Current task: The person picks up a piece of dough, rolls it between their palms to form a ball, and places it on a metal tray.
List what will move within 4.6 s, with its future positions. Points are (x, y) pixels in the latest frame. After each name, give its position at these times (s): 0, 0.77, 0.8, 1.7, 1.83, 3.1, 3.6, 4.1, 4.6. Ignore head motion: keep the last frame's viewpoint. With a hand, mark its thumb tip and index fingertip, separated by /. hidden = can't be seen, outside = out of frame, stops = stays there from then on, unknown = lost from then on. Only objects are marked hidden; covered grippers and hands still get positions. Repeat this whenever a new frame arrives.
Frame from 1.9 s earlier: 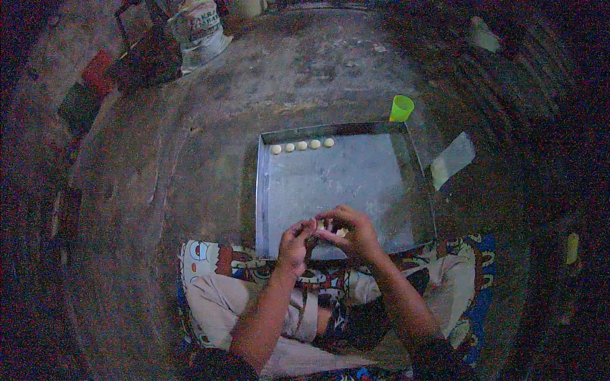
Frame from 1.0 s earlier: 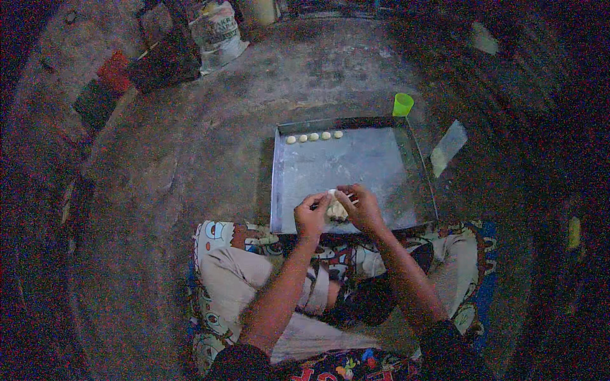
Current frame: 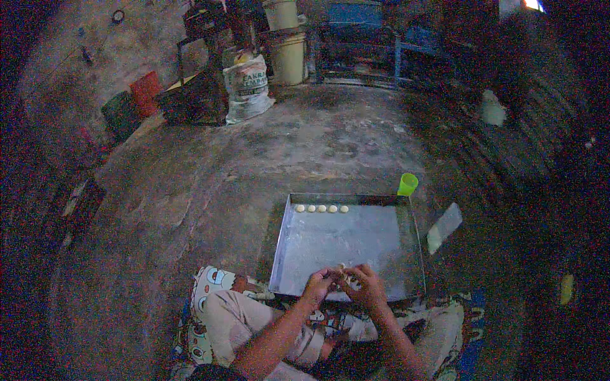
small dough ball: (340, 269) (358, 193) (358, 194) hidden hidden (329, 250) (336, 249) (351, 241) (345, 248)
left hand: (337, 273)/(340, 274) (359, 196)/(359, 196) (359, 196)/(358, 197) (337, 250)/(343, 258) (323, 267)/(330, 271) (331, 248)/(331, 249) (333, 246)/(340, 246) (347, 239)/(351, 237) (340, 244)/(344, 244)
right hand: (343, 284)/(348, 272) (363, 195)/(363, 189) (363, 195)/(363, 189) (340, 264)/(342, 255) (327, 280)/(328, 268) (355, 267)/(359, 263) (338, 252)/(339, 247) (355, 245)/(356, 239) (343, 250)/(343, 246)

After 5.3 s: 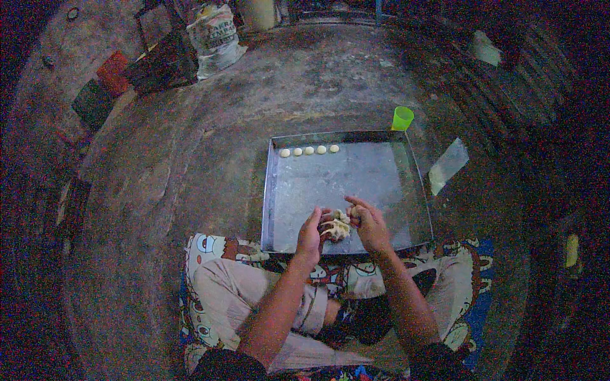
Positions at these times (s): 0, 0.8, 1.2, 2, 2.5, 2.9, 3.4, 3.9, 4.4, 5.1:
small dough ball: (355, 212) hidden hidden hidden hidden hidden hidden hidden (337, 234) (347, 242)
left hand: (316, 208)/(330, 210) (314, 214)/(338, 207) (316, 230)/(349, 221) (308, 223)/(325, 208) (317, 225)/(328, 203) (319, 226)/(328, 205) (294, 212)/(306, 196) (302, 219)/(314, 198) (333, 224)/(317, 201) (336, 232)/(323, 198)
right hand: (356, 206)/(348, 200) (319, 224)/(326, 198) (326, 222)/(329, 195) (335, 224)/(343, 201) (337, 223)/(346, 199) (337, 226)/(338, 204) (315, 225)/(316, 207) (337, 218)/(330, 205) (350, 210)/(338, 195) (348, 229)/(352, 204)

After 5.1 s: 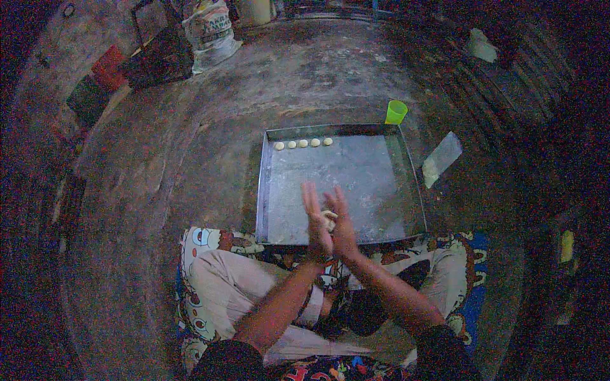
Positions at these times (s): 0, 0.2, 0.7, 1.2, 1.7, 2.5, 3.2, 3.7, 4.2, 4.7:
small dough ball: (330, 225) (332, 222) hidden hidden hidden hidden (320, 231) (306, 228) (291, 224) (292, 226)
left hand: (316, 214)/(305, 183) (315, 210)/(308, 185) (339, 221)/(356, 221) (329, 219)/(348, 221) (289, 206)/(315, 193) (299, 215)/(315, 193) (286, 199)/(321, 185) (296, 210)/(323, 194) (260, 195)/(298, 179) (265, 196)/(303, 182)
right hand: (330, 212)/(334, 189) (342, 199)/(345, 179) (300, 253)/(296, 215) (287, 250)/(284, 214) (287, 231)/(285, 204) (326, 208)/(324, 193) (334, 194)/(334, 184) (328, 201)/(329, 192) (299, 231)/(296, 214) (295, 232)/(291, 218)

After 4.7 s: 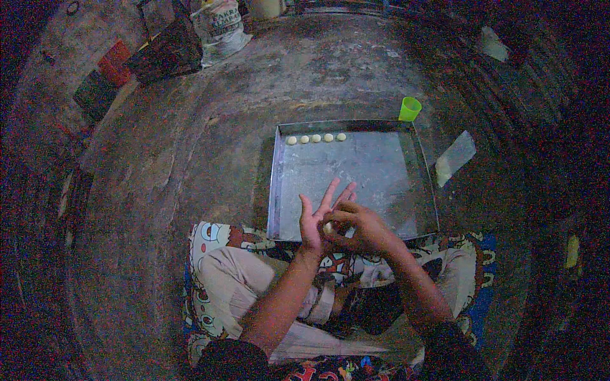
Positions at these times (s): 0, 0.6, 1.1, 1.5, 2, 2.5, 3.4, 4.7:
small dough ball: (329, 229) (332, 227) (328, 226) (330, 228) (327, 225) (332, 224) (341, 236) (351, 216)
right hand: (333, 235)/(330, 221) (332, 234)/(329, 222) (327, 231)/(327, 221) (329, 234)/(324, 225) (327, 226)/(331, 218) (331, 225)/(336, 219) (357, 195)/(350, 188) (374, 172)/(369, 171)

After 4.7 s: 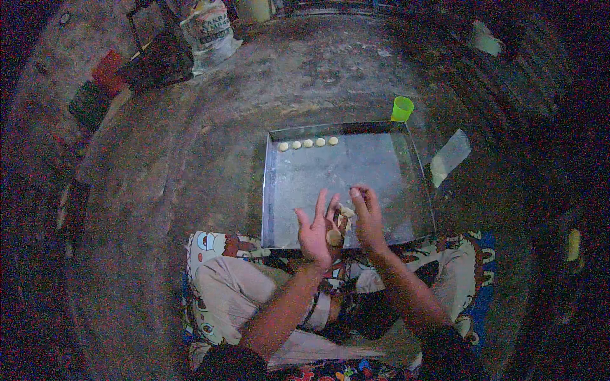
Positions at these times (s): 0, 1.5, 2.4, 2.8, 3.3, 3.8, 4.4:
small dough ball: (334, 237) (318, 167) (347, 141) stops
small piece of dough: hidden hidden hidden hidden hidden (371, 292) (410, 242)
left hand: (296, 208)/(327, 192) (315, 227)/(302, 206) (322, 164)/(319, 147) (330, 200)/(325, 186) (319, 246)/(320, 231) (347, 305)/(340, 284) (405, 243)/(404, 236)
right hand: (356, 192)/(352, 190) (322, 170)/(323, 170) (332, 107)/(333, 103) (345, 133)/(350, 131) (330, 244)/(337, 232) (374, 299)/(373, 292) (418, 254)/(422, 232)

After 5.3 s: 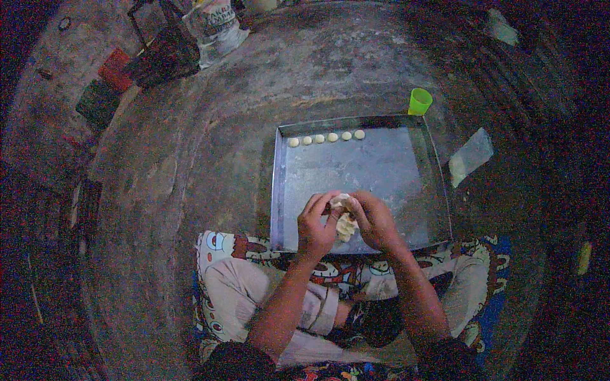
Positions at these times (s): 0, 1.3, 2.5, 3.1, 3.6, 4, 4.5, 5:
small piece of dough: (341, 200) (342, 274) (359, 321) (398, 234) (412, 253) (354, 291) (329, 298) (325, 302)
left hand: (340, 208)/(336, 193) (329, 268)/(331, 262) (346, 312)/(349, 311) (354, 250)/(353, 242) (369, 287)/(366, 274) (341, 302)/(341, 286) (327, 310)/(328, 296) (319, 306)/(323, 292)
right hand: (348, 207)/(347, 200) (343, 285)/(342, 269) (356, 337)/(363, 330) (404, 230)/(397, 227) (411, 255)/(413, 273) (358, 295)/(357, 278) (338, 299)/(328, 287) (327, 314)/(337, 307)

